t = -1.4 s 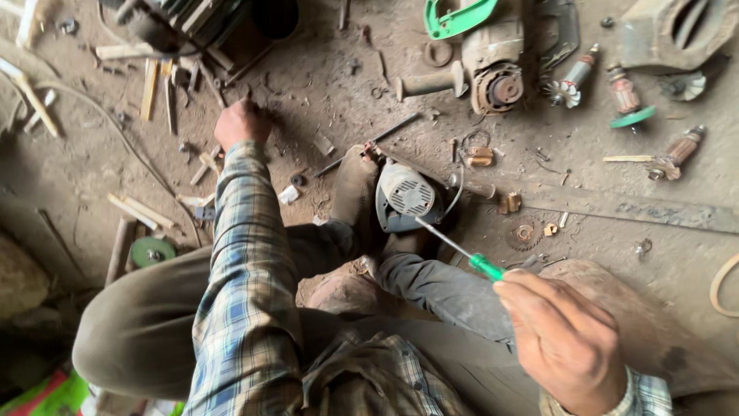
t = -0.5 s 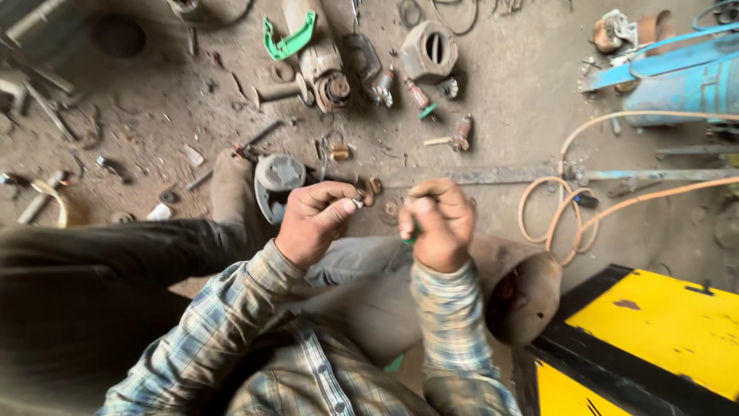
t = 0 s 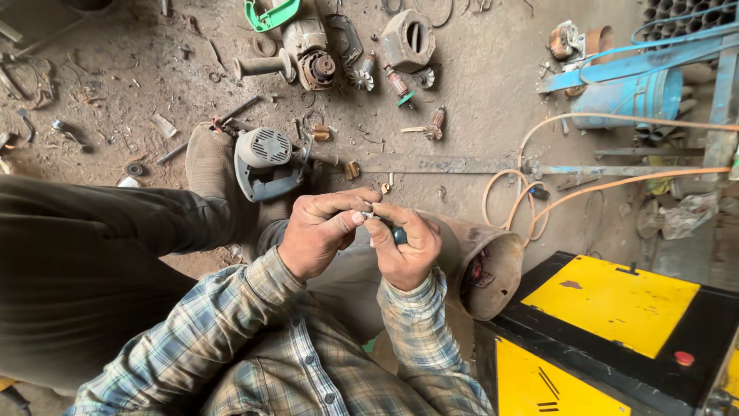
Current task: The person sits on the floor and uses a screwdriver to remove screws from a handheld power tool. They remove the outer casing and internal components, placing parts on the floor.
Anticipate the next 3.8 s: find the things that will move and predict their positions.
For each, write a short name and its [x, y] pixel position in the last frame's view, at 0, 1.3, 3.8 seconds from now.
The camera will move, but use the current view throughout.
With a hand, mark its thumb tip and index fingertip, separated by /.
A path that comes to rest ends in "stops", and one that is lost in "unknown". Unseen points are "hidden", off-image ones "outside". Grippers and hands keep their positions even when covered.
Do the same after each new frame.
left hand: [360, 215]/[368, 208] [257, 208]/[319, 151] [288, 165]/[289, 158]
right hand: [368, 218]/[379, 206] [314, 206]/[316, 195] [558, 101]/[550, 99]

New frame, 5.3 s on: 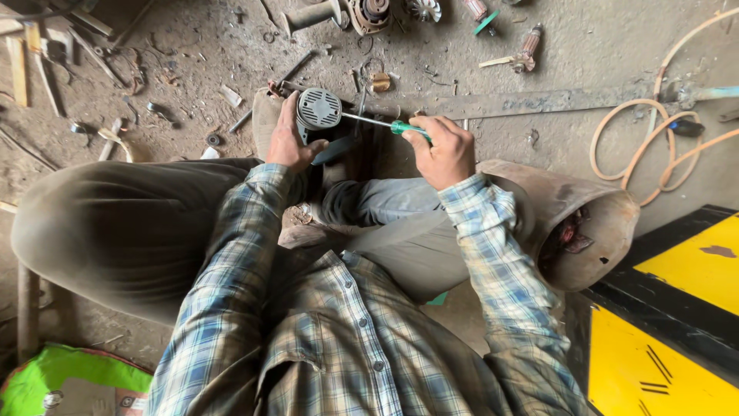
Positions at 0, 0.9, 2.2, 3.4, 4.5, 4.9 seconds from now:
green-handled screwdriver: [390, 125] [364, 118] [348, 106] [315, 82] [324, 80] [320, 90]
grey handheld power tool: [327, 127] [324, 126] [310, 110] [296, 110] [283, 109] [288, 117]
grey vented end cap: [319, 109] [320, 111] [317, 88] [335, 98] [337, 101] [336, 106]
left hand: [326, 144]/[289, 91] [328, 139]/[293, 88] [315, 123]/[280, 80] [332, 127]/[290, 81] [329, 125]/[283, 79] [323, 119]/[302, 84]
right hand: [406, 131]/[414, 119] [372, 107]/[381, 109] [361, 120]/[354, 102] [349, 96]/[320, 79] [349, 86]/[336, 80] [349, 92]/[333, 84]

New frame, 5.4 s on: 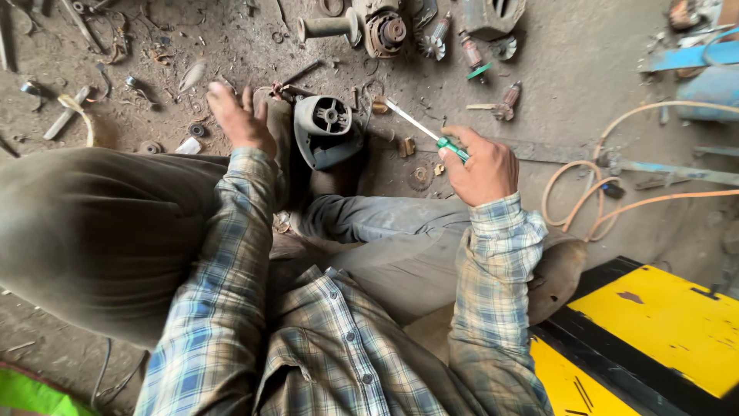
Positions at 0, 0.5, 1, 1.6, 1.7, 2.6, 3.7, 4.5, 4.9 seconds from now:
green-handled screwdriver: [435, 138] [390, 140] [385, 133] [410, 127] [412, 122] [420, 102] [458, 108] [441, 119] [410, 134]
grey handheld power tool: [327, 131] [342, 123] [344, 122] [350, 120] [350, 121] [339, 120] [333, 107] [352, 120] [329, 114]
grey vented end cap: [193, 75] [238, 81] stops
left hand: [211, 86]/[210, 88] [340, 141]/[310, 90] [339, 141]/[312, 97] [335, 141]/[315, 97] [334, 141]/[314, 98] [321, 146]/[320, 146] [319, 143]/[306, 132] [325, 152]/[315, 130] [303, 146]/[295, 129]
right hand: [441, 148]/[446, 128] [396, 149]/[399, 138] [391, 141]/[396, 135] [417, 132]/[421, 125] [419, 128]/[423, 122] [424, 114]/[429, 95] [460, 125]/[468, 111] [450, 135]/[453, 118] [421, 152]/[422, 134]

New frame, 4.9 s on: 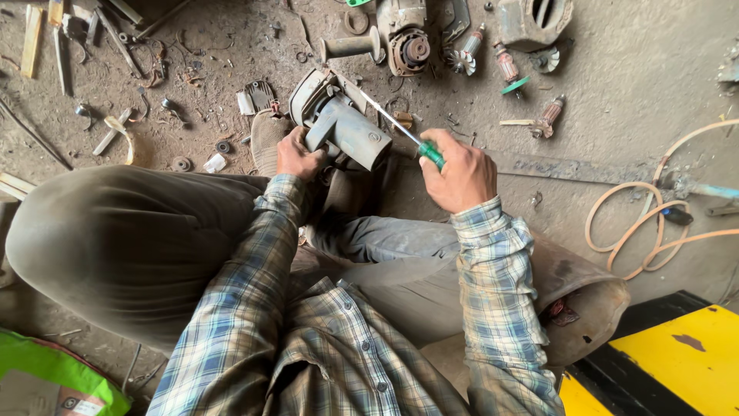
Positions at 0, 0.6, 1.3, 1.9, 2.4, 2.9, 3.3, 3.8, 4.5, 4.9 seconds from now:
green-handled screwdriver: [415, 140] [383, 156] [375, 152] [375, 156] [373, 160] stops
grey handheld power tool: [339, 120] [329, 133] [343, 144] [335, 132] [330, 127] [329, 126] [333, 127] [335, 126] [336, 127] [338, 132]
left hand: [319, 151]/[312, 135] [314, 162]/[303, 137] [336, 117]/[317, 88] [322, 93]/[308, 78] [308, 74]/[307, 86] [315, 79]/[308, 87] [320, 82]/[313, 78] [318, 81]/[314, 77] [321, 80]/[329, 62] [337, 83]/[329, 80]
right hand: [425, 157]/[427, 140] [391, 166]/[391, 152] [379, 161]/[380, 147] [382, 168]/[382, 154] [382, 174]/[382, 163] [382, 173]/[381, 163] [381, 176]/[380, 167] [379, 173]/[379, 164] [382, 173]/[379, 166] [376, 168]/[375, 171]

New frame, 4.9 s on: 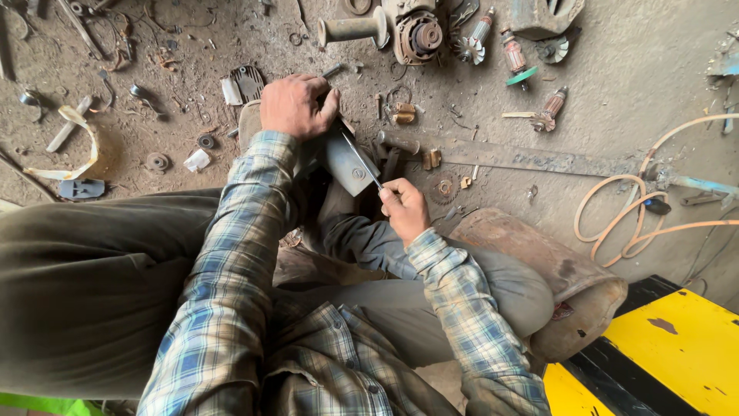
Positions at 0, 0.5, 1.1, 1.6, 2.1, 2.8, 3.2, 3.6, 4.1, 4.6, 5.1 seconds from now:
green-handled screwdriver: [375, 180] [382, 174] [382, 183] [380, 177] [382, 182] [382, 180] [386, 183] [384, 182] [384, 180] [390, 186] [393, 196]
grey handheld power tool: [337, 147] [338, 144] [330, 147] [330, 147] [332, 145] [339, 151] [338, 150] [340, 150] [341, 148] [341, 147] [351, 141]
left hand: [335, 93]/[325, 85] [335, 92]/[324, 85] [291, 105]/[289, 91] [332, 157]/[330, 137] [337, 159]/[336, 133] [351, 161]/[349, 142] [350, 161]/[347, 137] [352, 160]/[347, 137] [350, 158]/[346, 132] [350, 157]/[352, 137] [340, 154]/[344, 146]
right hand: [380, 186]/[378, 187] [384, 185]/[393, 185] [383, 192]/[398, 191] [382, 193]/[396, 189] [386, 193]/[394, 189] [389, 186]/[399, 198] [387, 193]/[396, 193] [390, 187]/[399, 200] [389, 184]/[399, 200] [394, 192]/[401, 203] [398, 200]/[402, 203]

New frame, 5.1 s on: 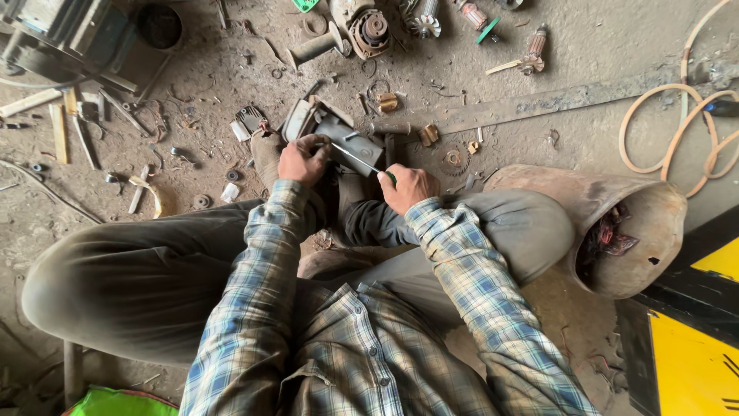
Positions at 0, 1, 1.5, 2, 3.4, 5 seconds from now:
green-handled screwdriver: [376, 170] [500, 138] [554, 139] [525, 129] [346, 179] [329, 153]
grey handheld power tool: [331, 135] [372, 103] [375, 93] [321, 111] [320, 182] hidden
left hand: [325, 149]/[327, 142] [352, 108]/[352, 59] [378, 98]/[370, 73] [332, 147]/[329, 139] [300, 182]/[299, 168] unknown
right hand: [380, 172]/[389, 176] [490, 137]/[473, 123] [529, 144]/[516, 121] [506, 126]/[493, 108] [353, 179]/[361, 173] [330, 157]/[334, 140]

